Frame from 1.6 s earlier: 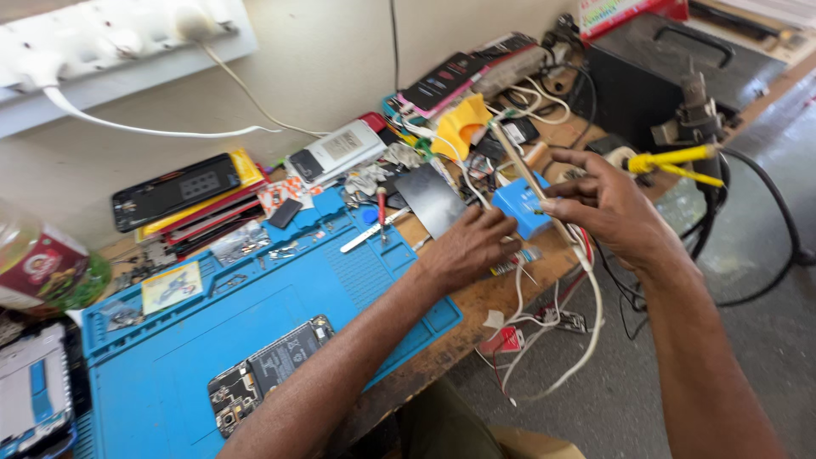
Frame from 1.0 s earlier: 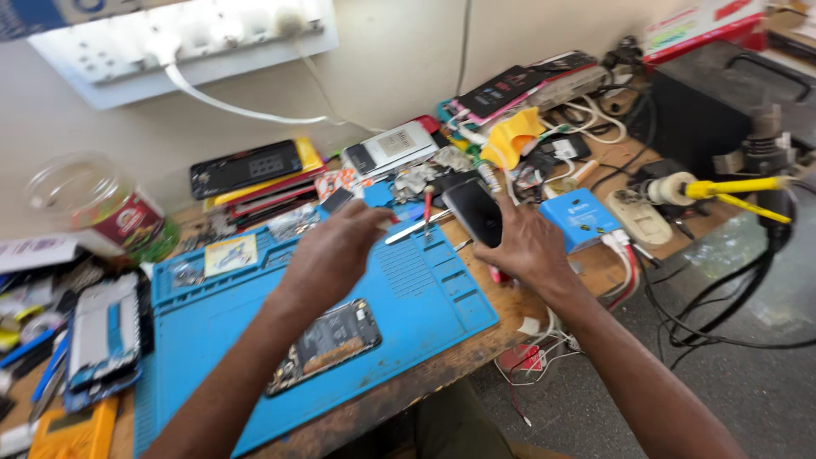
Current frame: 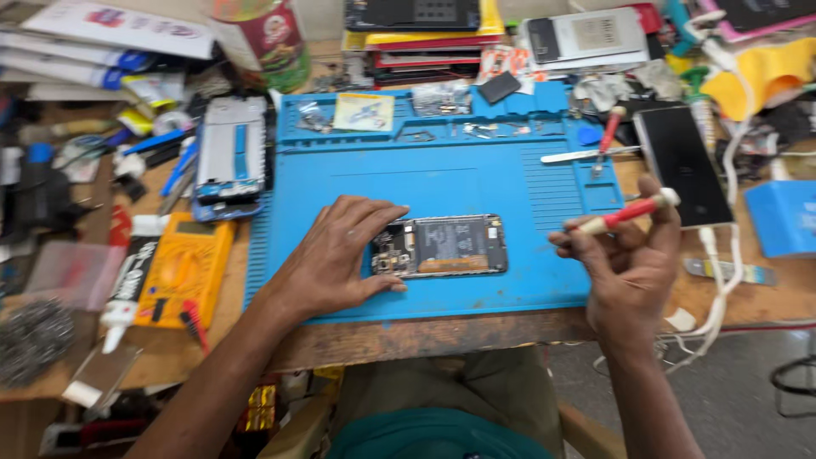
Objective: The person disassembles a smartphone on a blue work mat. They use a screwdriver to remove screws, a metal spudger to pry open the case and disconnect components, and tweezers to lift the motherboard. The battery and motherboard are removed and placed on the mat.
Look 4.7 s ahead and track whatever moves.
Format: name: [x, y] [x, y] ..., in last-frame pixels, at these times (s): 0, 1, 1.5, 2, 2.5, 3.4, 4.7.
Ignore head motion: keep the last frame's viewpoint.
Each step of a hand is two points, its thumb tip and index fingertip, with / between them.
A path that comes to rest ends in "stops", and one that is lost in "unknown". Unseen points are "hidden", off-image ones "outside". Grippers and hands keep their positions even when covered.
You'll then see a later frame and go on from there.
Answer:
opened smartphone with exposed battery: [439, 247] [430, 243] [406, 256] stops
red screwdriver with white cap: [615, 218] [521, 218] [492, 225] [495, 213] [499, 211] [507, 216] [498, 215]
left hand: [398, 290]/[402, 209] [398, 281]/[396, 210] [451, 242]/[468, 181] [492, 245]/[511, 163] [499, 239]/[506, 164] [299, 64]/[294, 41] [343, 76]/[338, 53]
right hand: [580, 236]/[638, 191] [501, 237]/[544, 188] [488, 246]/[491, 197] [498, 224]/[502, 179] [498, 219]/[504, 179] [499, 230]/[509, 184] [489, 237]/[504, 176]

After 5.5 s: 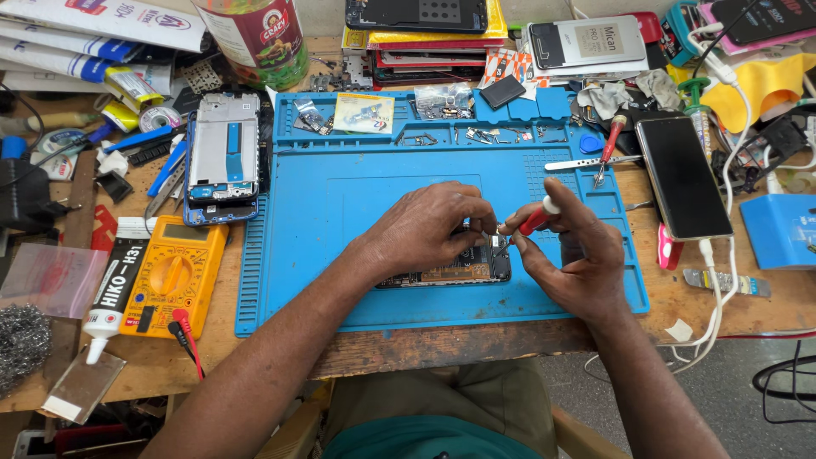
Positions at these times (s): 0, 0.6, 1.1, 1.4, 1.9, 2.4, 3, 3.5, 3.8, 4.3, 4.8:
red screwdriver with white cap: [530, 222] [523, 220] [516, 231] [513, 239] [580, 223] [600, 207] [625, 213] [572, 194] [578, 196] stops
small yellow packet: [363, 113] [363, 113] [363, 113] [363, 113] [363, 113] [363, 113] [363, 113] [363, 113] [363, 113] [354, 116] [326, 69]
left hand: [479, 244]/[484, 235] [468, 212]/[477, 194] [485, 265]/[494, 239] [484, 267]/[493, 245] [489, 260]/[518, 234] [486, 260]/[508, 239] [391, 191]/[417, 166] [336, 145]/[340, 129] [321, 130]/[334, 94] [316, 113]/[333, 107] [294, 72]/[325, 56]
right hand: [520, 240]/[548, 177] [507, 241]/[532, 189] [509, 251]/[528, 192] [506, 258]/[523, 207] [570, 230]/[629, 176] [588, 215]/[654, 183] [589, 220]/[661, 181] [560, 202]/[624, 153] [562, 207]/[629, 157] [557, 208]/[623, 160] [565, 210]/[634, 153]

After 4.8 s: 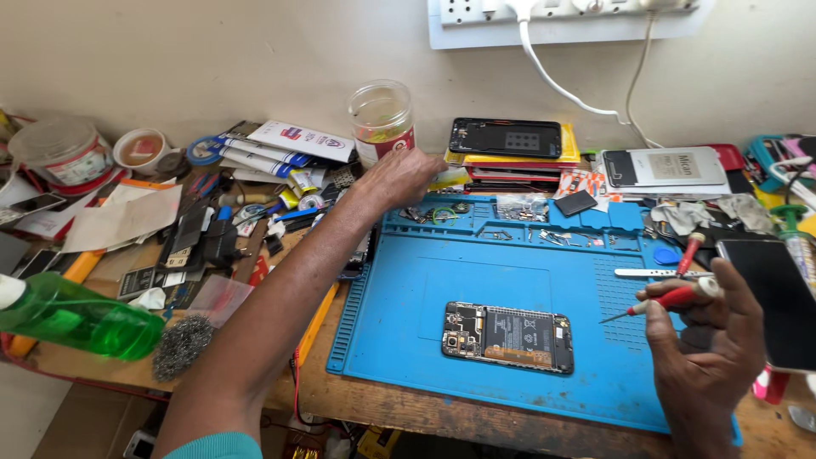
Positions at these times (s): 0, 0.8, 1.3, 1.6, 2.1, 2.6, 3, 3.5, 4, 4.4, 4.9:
red screwdriver with white cap: [667, 300] [660, 300] [653, 300] [652, 300] [656, 301] [656, 306] [653, 299] [653, 298] [651, 297] [654, 300] [643, 294]
small yellow packet: [447, 179] [457, 203] [435, 208] hidden hidden hidden [436, 206] stops
small round magnet: hidden hidden [460, 210] [461, 208] [463, 206] [465, 203] [486, 256] [486, 256] [487, 257] [489, 258] [482, 249]
left hand: [422, 178]/[445, 169] [454, 203]/[455, 197] [436, 208]/[447, 189] [458, 213]/[453, 205] [459, 205]/[453, 205] [455, 207]/[458, 201] [476, 258]/[479, 254] [461, 262]/[460, 257] [483, 249]/[483, 247] [480, 266]/[494, 247] [520, 373]/[531, 296]
right hand: [652, 306]/[721, 260] [647, 307]/[704, 263] [641, 310]/[698, 259] [638, 306]/[695, 255] [644, 307]/[699, 266] [639, 310]/[695, 264] [636, 304]/[687, 262] [637, 306]/[685, 262] [635, 306]/[680, 258] [639, 306]/[686, 259] [631, 309]/[642, 263]

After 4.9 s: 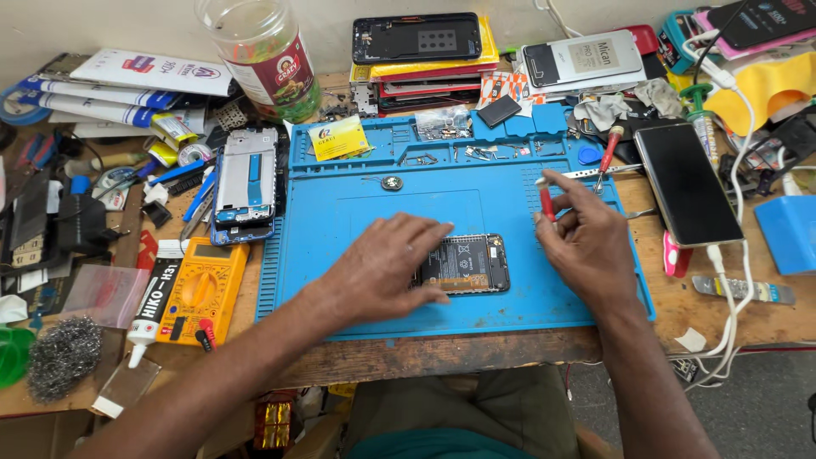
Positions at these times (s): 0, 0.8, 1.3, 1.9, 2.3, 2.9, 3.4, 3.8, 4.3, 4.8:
opened smartphone with exposed battery: [449, 265] [446, 262] [448, 262] [445, 265] [446, 265] [449, 265] [452, 265] [448, 263] [442, 262] [433, 272]
red screwdriver with white cap: [547, 204] [516, 220] stops
small phone speaker module: [498, 261] [498, 261] [498, 261] [498, 261] [498, 261] [498, 261] [498, 261] [485, 267] [544, 254] [438, 202]
left hand: [443, 304]/[444, 226] [447, 302]/[446, 237] [445, 302]/[450, 245] [446, 301]/[451, 249] [447, 299]/[450, 249] [447, 303]/[450, 248] [449, 304]/[450, 250] [448, 302]/[449, 249] [446, 301]/[442, 242] [435, 310]/[423, 240]
right hand: [539, 219]/[546, 172] [507, 259]/[509, 211] [508, 253]/[519, 208] [503, 256]/[483, 211] [506, 252]/[486, 210] [509, 263]/[493, 227] [513, 256]/[498, 239] [511, 255]/[506, 244] [571, 243]/[581, 208] [465, 211]/[457, 204]

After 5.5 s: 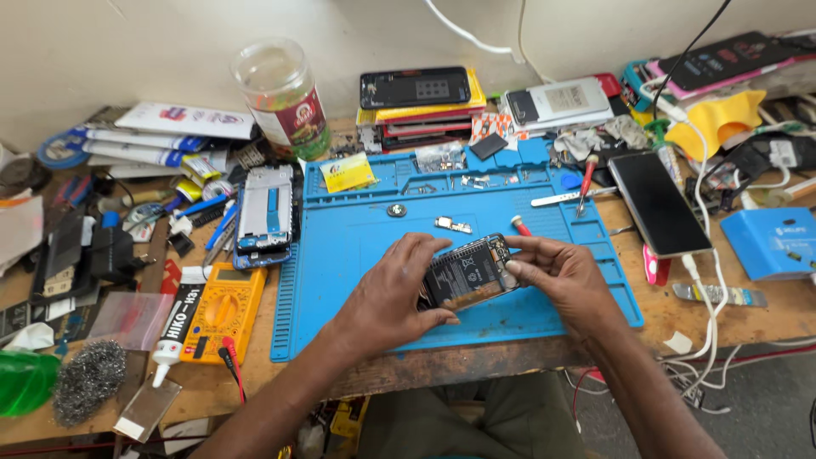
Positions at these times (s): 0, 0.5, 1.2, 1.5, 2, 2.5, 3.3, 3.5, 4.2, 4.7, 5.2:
opened smartphone with exposed battery: [462, 277] [459, 279] [464, 280] [465, 281] [466, 284] [468, 279] [451, 228] [472, 249] [467, 252] [430, 234] [428, 225]
left hand: [454, 318]/[446, 240] [460, 258]/[467, 245] [466, 261]/[468, 248] [468, 263]/[470, 249] [470, 264]/[472, 246] [467, 260]/[471, 247] [428, 222]/[426, 201] [376, 200]/[439, 213] [443, 235]/[461, 238] [377, 202]/[464, 205] [389, 207]/[463, 213]
right hand: [510, 267]/[503, 242] [485, 237]/[480, 204] [483, 234]/[473, 197] [485, 234]/[477, 197] [486, 238]/[478, 200] [492, 245]/[484, 217] [499, 261]/[500, 225] [529, 212]/[529, 185] [509, 271]/[509, 250] [471, 262]/[471, 235] [438, 258]/[433, 202]

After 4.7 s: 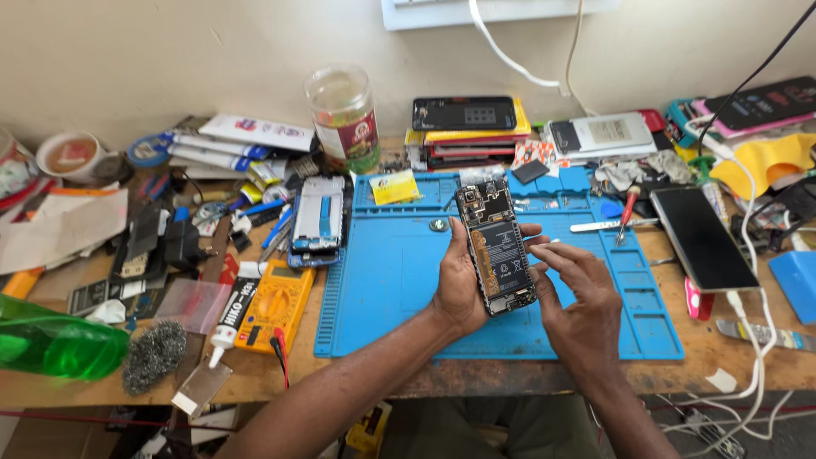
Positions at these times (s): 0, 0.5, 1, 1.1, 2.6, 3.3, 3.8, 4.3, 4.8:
opened smartphone with exposed battery: [495, 246] [494, 238] [500, 244] [499, 244] [488, 234] [479, 231] [486, 236] stops
left hand: [445, 213]/[531, 220] [455, 218]/[528, 228] [467, 228]/[520, 233] [469, 224]/[524, 235] [448, 220]/[514, 216] [444, 227]/[503, 216] [452, 233]/[509, 218] [453, 230]/[516, 225] [453, 229]/[514, 224]
right hand: [534, 276]/[537, 249] [502, 269]/[502, 215] [513, 265]/[518, 214] [510, 268]/[516, 216] [502, 295]/[510, 257] [493, 290]/[508, 253] [504, 284]/[517, 241] [500, 296]/[518, 237] [494, 291]/[498, 289]

